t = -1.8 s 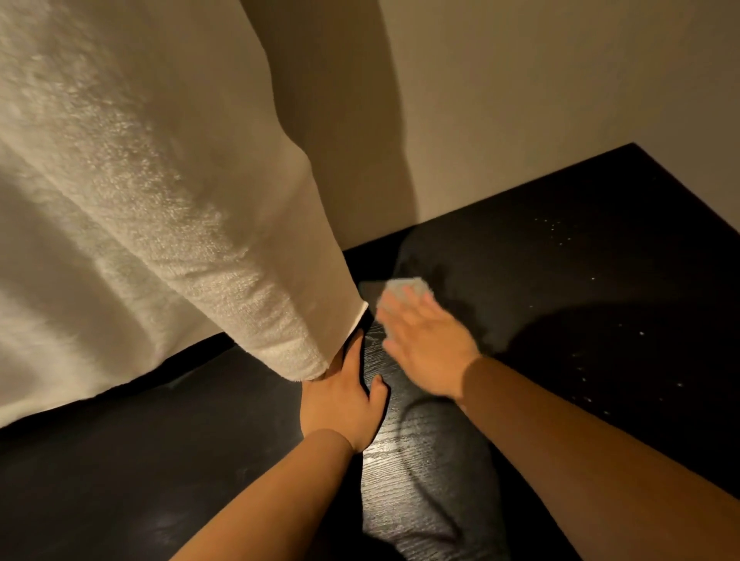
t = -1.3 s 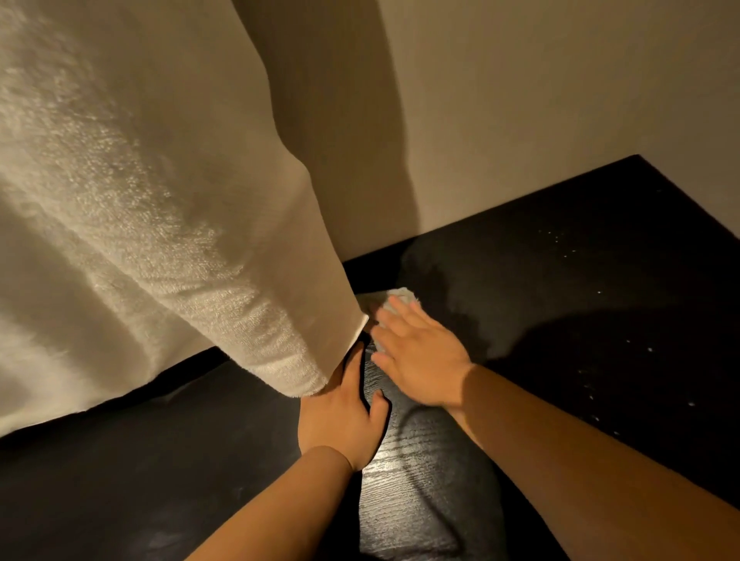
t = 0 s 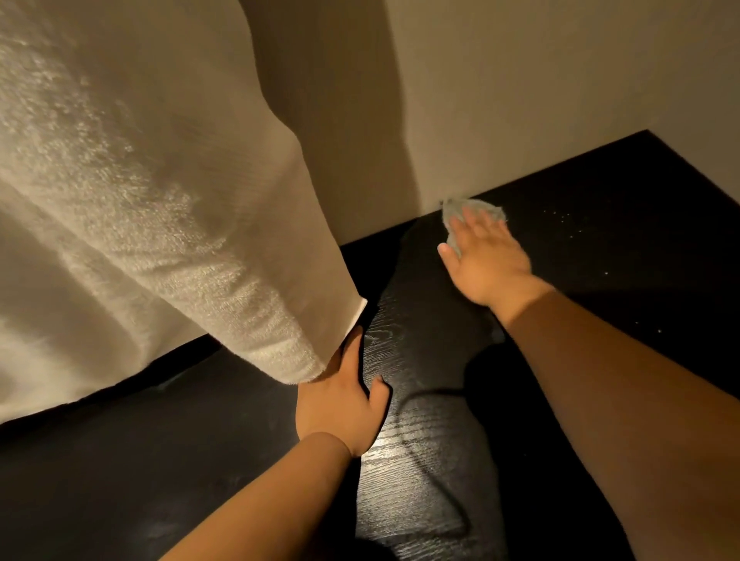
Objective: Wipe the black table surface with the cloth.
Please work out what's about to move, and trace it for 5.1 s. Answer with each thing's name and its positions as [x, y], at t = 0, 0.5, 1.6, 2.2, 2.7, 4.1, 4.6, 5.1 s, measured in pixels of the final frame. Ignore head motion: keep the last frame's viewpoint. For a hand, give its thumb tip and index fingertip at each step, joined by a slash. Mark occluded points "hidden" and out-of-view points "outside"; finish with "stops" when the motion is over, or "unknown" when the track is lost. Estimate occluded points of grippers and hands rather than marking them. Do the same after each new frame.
light grey cleaning cloth: [472, 222] [483, 249] [487, 312] [461, 381] [456, 439] [659, 500] [647, 486] [636, 471]
left hand: [378, 372]/[357, 323] [378, 371]/[356, 323] [380, 370]/[357, 324] [380, 369]/[358, 324] [380, 379]/[362, 330] [508, 486]/[489, 418] stops
right hand: [442, 245]/[455, 217] [460, 278]/[467, 250] [449, 345]/[467, 304] [434, 428]/[448, 378] [423, 491]/[439, 432] [608, 531]/[628, 473] [606, 529]/[614, 464] [597, 516]/[607, 451]

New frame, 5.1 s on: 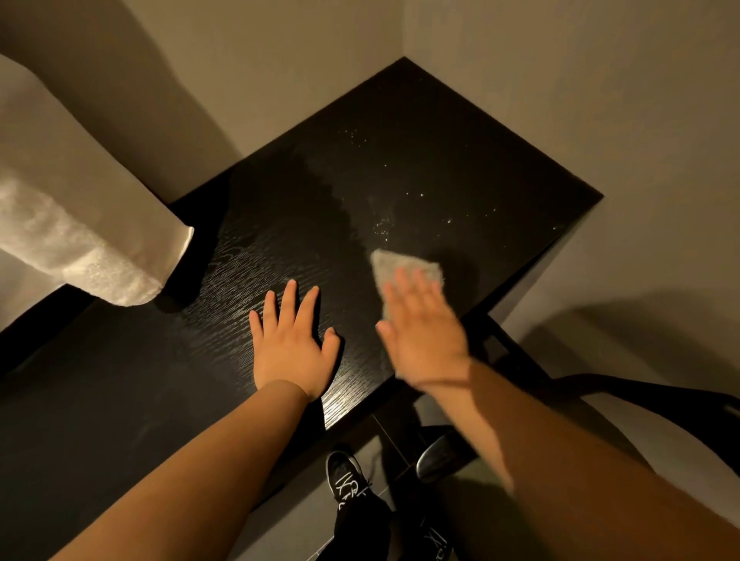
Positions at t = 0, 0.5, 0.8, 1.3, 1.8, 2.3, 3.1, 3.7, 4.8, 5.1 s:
light grey cleaning cloth: [406, 283] [410, 272] [414, 272] [415, 261] [402, 254] [401, 246] [368, 287] [363, 275] [378, 216] [344, 240]
left hand: [331, 325]/[312, 286] [331, 325]/[313, 286] [331, 324]/[312, 286] [331, 323]/[312, 284] [326, 316]/[296, 277] [327, 316]/[297, 278] [327, 316]/[297, 278] [326, 317]/[297, 279] [307, 275]/[286, 248] [303, 251]/[284, 218]
right hand: [384, 319]/[393, 281] [380, 301]/[396, 264] [394, 293]/[399, 256] [393, 275]/[399, 240] [374, 272]/[384, 233] [375, 261]/[386, 225] [353, 318]/[356, 281] [349, 304]/[352, 270] [357, 231]/[364, 203] [327, 263]/[328, 231]

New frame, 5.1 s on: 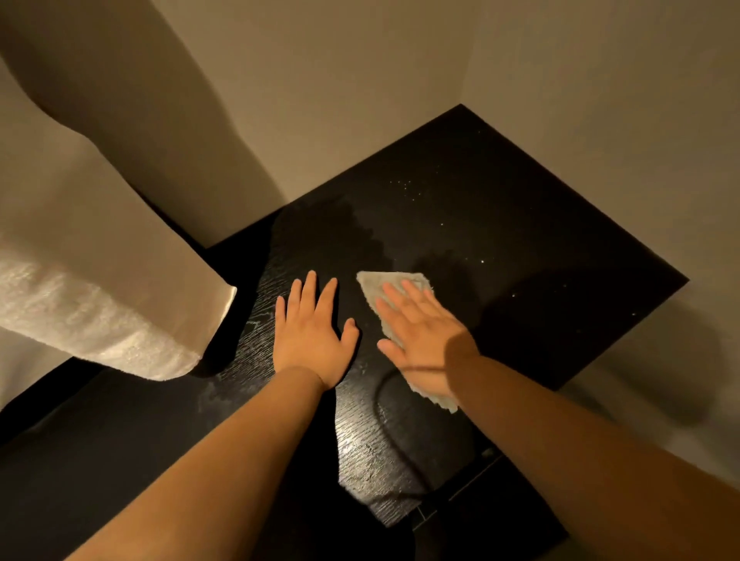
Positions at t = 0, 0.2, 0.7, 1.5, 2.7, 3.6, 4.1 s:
light grey cleaning cloth: [399, 310] [429, 263] [416, 258] [392, 287] [377, 232] [350, 226] [339, 216]
left hand: [351, 317]/[331, 276] [351, 315]/[331, 275] [351, 315]/[331, 273] [352, 315]/[332, 273] [351, 313]/[321, 270] [323, 257]/[299, 226] [324, 257]/[299, 226]
right hand: [382, 338]/[379, 295] [406, 278]/[414, 245] [391, 272]/[399, 240] [376, 309]/[375, 275] [366, 251]/[365, 222] [338, 248]/[336, 224] [332, 234]/[327, 212]

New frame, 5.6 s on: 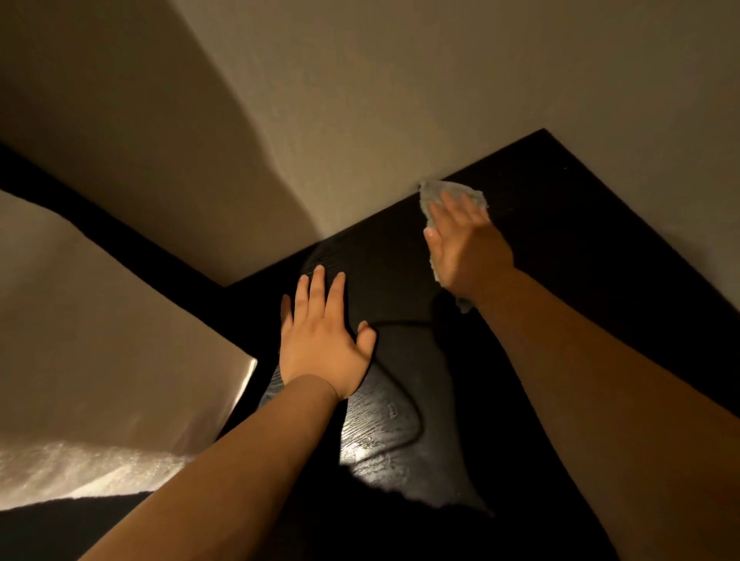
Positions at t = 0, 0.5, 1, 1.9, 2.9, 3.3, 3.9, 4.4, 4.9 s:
light grey cleaning cloth: [452, 217] [488, 236] [520, 227] [497, 210] [517, 175] [481, 191] [551, 151] [574, 174] [576, 177]
left hand: [365, 321]/[336, 271] [366, 319]/[338, 272] [427, 262]/[430, 221] [433, 261]/[428, 214] stops
right hand: [428, 230]/[434, 208] [464, 251]/[469, 226] [495, 242]/[503, 212] [484, 228]/[481, 199] [497, 189]/[498, 162] [462, 215]/[460, 187] [519, 162]/[543, 135] [538, 187]/[566, 165] [534, 188]/[564, 164]

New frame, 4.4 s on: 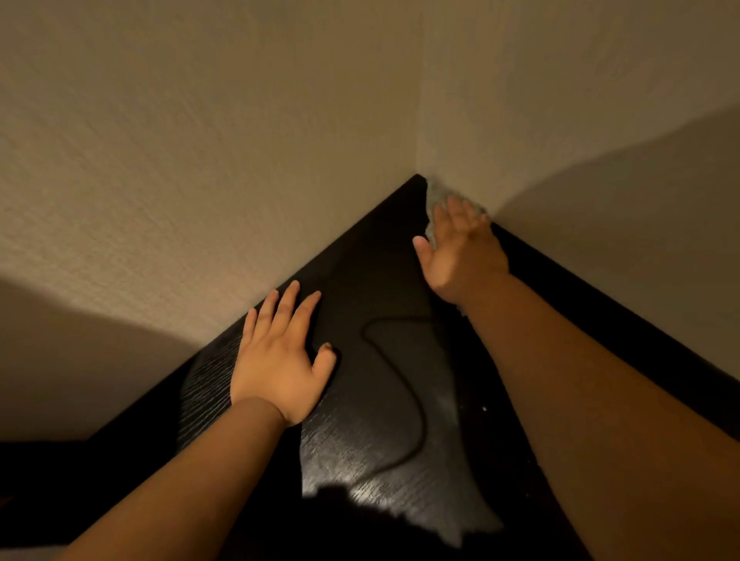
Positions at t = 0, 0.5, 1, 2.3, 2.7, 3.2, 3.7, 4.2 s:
light grey cleaning cloth: [452, 215] [455, 217] [459, 245] [515, 318] [475, 403] [470, 440] [465, 440] [498, 430]
left hand: [328, 341]/[316, 290] [328, 340]/[316, 289] [328, 339]/[315, 288] [335, 370]/[323, 326] [389, 464]/[370, 402] [394, 465]/[374, 401] stops
right hand: [421, 237]/[445, 207] [418, 238]/[442, 206] [424, 273]/[441, 235] [485, 351]/[495, 309] [468, 457]/[457, 386] [475, 510]/[460, 437] [469, 506]/[449, 433] [495, 492]/[483, 417]

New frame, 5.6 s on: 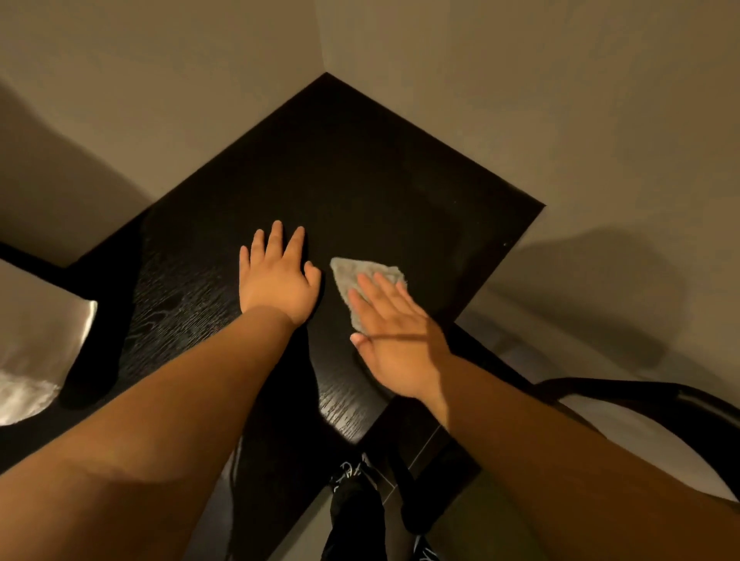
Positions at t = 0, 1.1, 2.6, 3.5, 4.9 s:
light grey cleaning cloth: [369, 293] [468, 255] [449, 214] [423, 199] [402, 140]
left hand: [307, 261]/[295, 227] [405, 274]/[392, 234] [380, 225]/[357, 192] [381, 223]/[360, 185] [374, 212]/[344, 177]
right hand: [357, 335]/[355, 294] [446, 280]/[449, 246] [421, 240]/[431, 208] [399, 222]/[404, 187] [377, 156]/[388, 132]

